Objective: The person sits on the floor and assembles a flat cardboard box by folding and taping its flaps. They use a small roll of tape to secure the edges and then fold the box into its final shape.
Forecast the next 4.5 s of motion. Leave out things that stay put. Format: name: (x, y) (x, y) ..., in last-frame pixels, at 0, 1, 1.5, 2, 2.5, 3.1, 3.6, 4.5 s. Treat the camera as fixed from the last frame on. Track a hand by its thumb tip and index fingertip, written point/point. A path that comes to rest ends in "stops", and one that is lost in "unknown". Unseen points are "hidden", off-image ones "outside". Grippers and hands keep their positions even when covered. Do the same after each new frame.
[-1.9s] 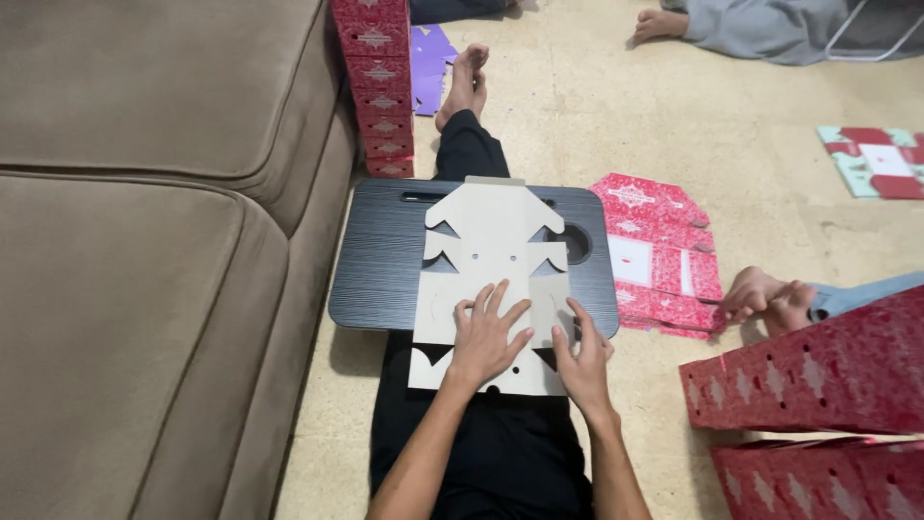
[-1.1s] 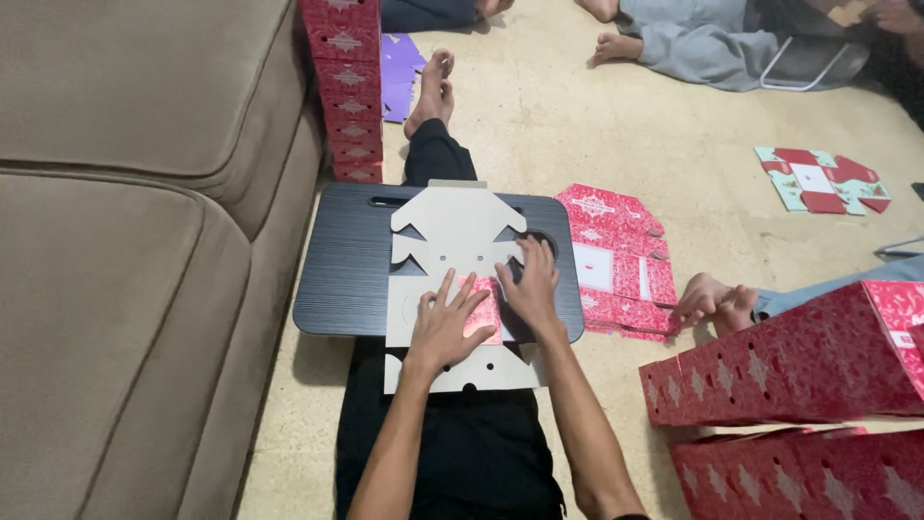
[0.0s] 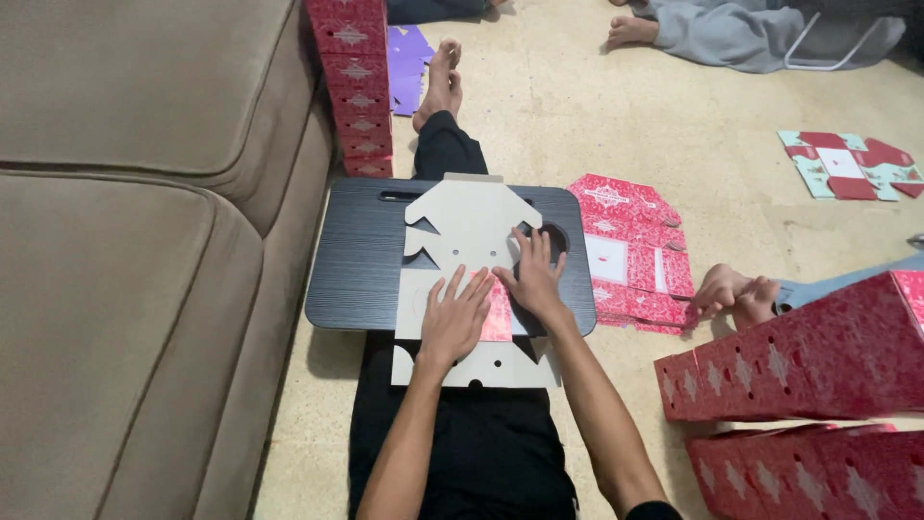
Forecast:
right hand: (493, 268)/(515, 230) (500, 267)/(521, 229) (500, 329)/(521, 263) (502, 267)/(526, 234) (500, 314)/(524, 256) (496, 278)/(529, 231) (495, 326)/(521, 252) (496, 323)/(523, 266)

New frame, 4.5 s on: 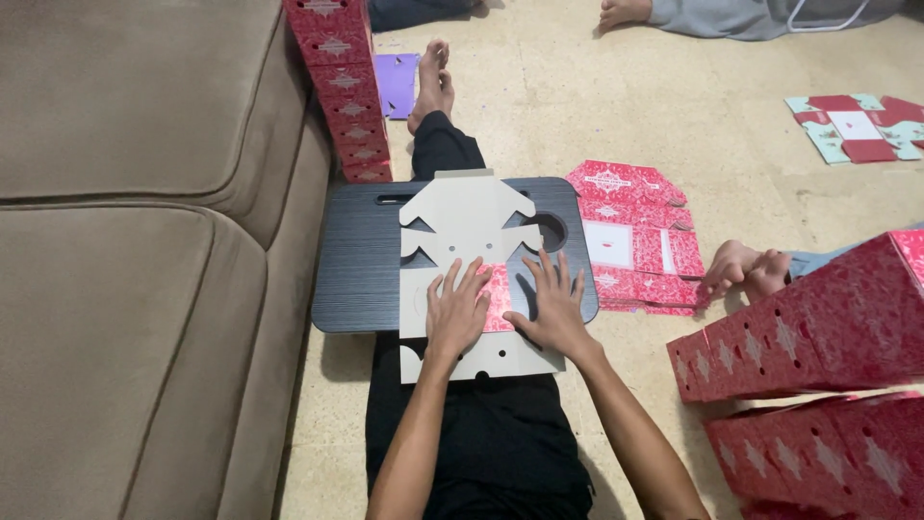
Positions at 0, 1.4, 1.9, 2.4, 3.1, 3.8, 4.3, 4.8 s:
left hand: (488, 295)/(492, 273) (485, 275)/(479, 254) (453, 271)/(482, 267) (466, 302)/(461, 279) (437, 301)/(416, 274) (456, 300)/(474, 278) (452, 286)/(460, 276) (458, 302)/(459, 270)
right hand: (499, 316)/(522, 258) (502, 338)/(506, 310) (469, 336)/(463, 321) (472, 293)/(489, 264) (473, 287)/(491, 258) (488, 274)/(490, 259) (471, 298)/(471, 273) (470, 300)/(471, 272)

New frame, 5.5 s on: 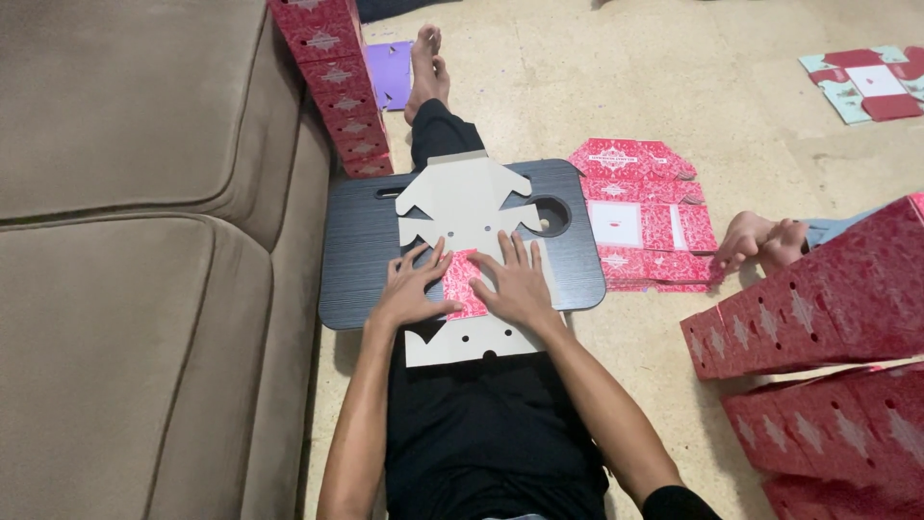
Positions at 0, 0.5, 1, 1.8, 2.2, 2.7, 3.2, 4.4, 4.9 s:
left hand: (464, 308)/(455, 255) (452, 281)/(454, 257) (459, 308)/(453, 256) (455, 284)/(451, 259) (460, 314)/(452, 257) (449, 275)/(450, 256) (458, 310)/(453, 254) (460, 309)/(440, 237) (457, 315)/(442, 241)

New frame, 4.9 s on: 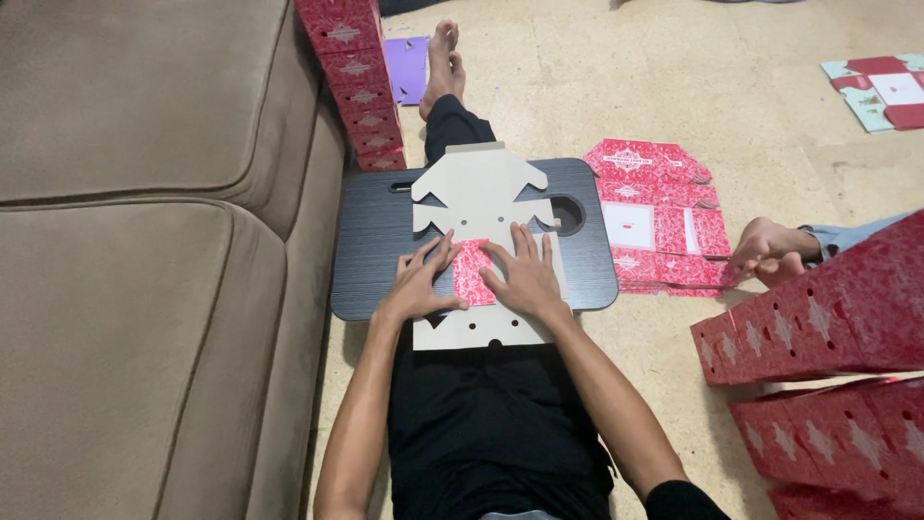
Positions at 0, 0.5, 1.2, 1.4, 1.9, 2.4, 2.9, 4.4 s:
left hand: (468, 311)/(455, 237) (469, 290)/(460, 241) (458, 267)/(453, 232) (466, 282)/(459, 236) (474, 310)/(461, 239) (485, 320)/(458, 239) (441, 304)/(454, 258) (457, 299)/(469, 268)
right hand: (478, 268)/(479, 247) (477, 268)/(479, 246) (491, 260)/(479, 247) (489, 261)/(479, 246) (490, 263)/(477, 249) (494, 258)/(492, 238) (492, 258)/(494, 240) (515, 262)/(517, 239)

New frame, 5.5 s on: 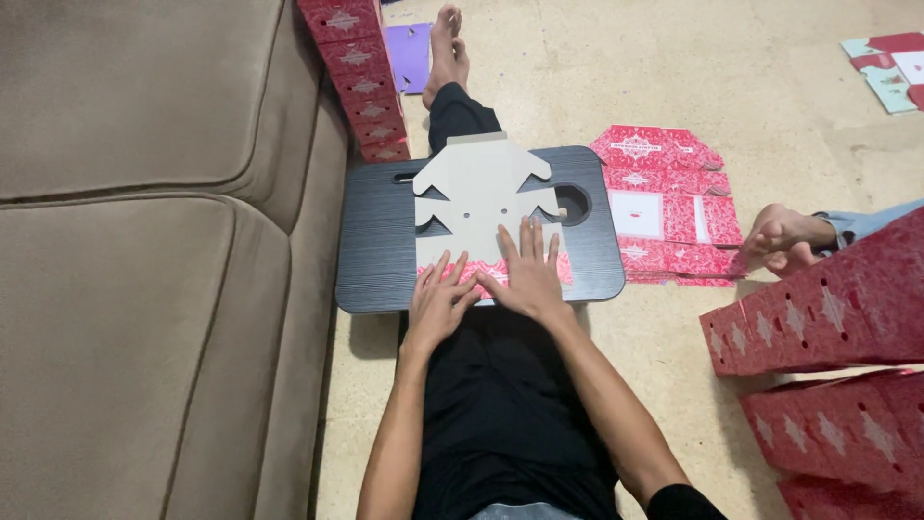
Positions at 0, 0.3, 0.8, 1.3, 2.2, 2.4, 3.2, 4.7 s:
right hand: (472, 275)/(498, 230) (471, 288)/(495, 232) (494, 293)/(520, 223) (519, 291)/(536, 224) (537, 288)/(542, 230) (481, 294)/(491, 236) (502, 295)/(503, 238) (510, 298)/(518, 239)

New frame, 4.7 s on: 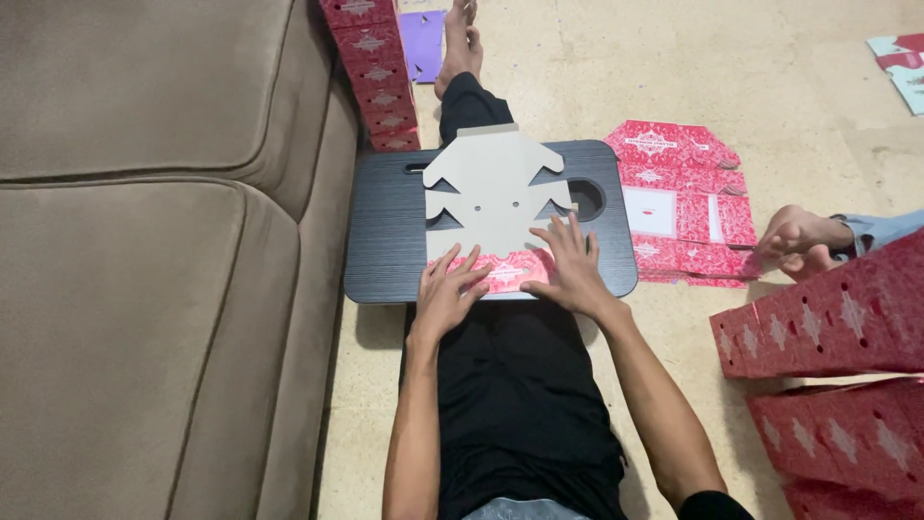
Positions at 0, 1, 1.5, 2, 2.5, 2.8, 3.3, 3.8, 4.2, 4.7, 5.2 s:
flat cardboard box blank, beige inside and red patterned outside: (495, 224) (495, 221) (498, 221) (496, 223) (496, 222) (495, 223) (495, 225) (495, 225) (516, 224) (526, 239) (541, 249)
left hand: (489, 287)/(493, 266) (487, 288)/(490, 268) (491, 290)/(492, 269) (491, 290)/(491, 271) (488, 289)/(490, 272) (488, 289)/(489, 272) (484, 287)/(489, 273) (483, 293)/(489, 274) (477, 284)/(502, 271) (465, 288)/(470, 288) (437, 268)/(439, 272)
right hand: (519, 289)/(529, 230) (525, 286)/(554, 237) (494, 291)/(513, 238) (524, 281)/(545, 229) (511, 291)/(533, 233) (524, 291)/(546, 228) (493, 291)/(514, 224) (535, 294)/(552, 241) (557, 289)/(558, 273) (491, 364)/(489, 328) (477, 308)/(478, 269)

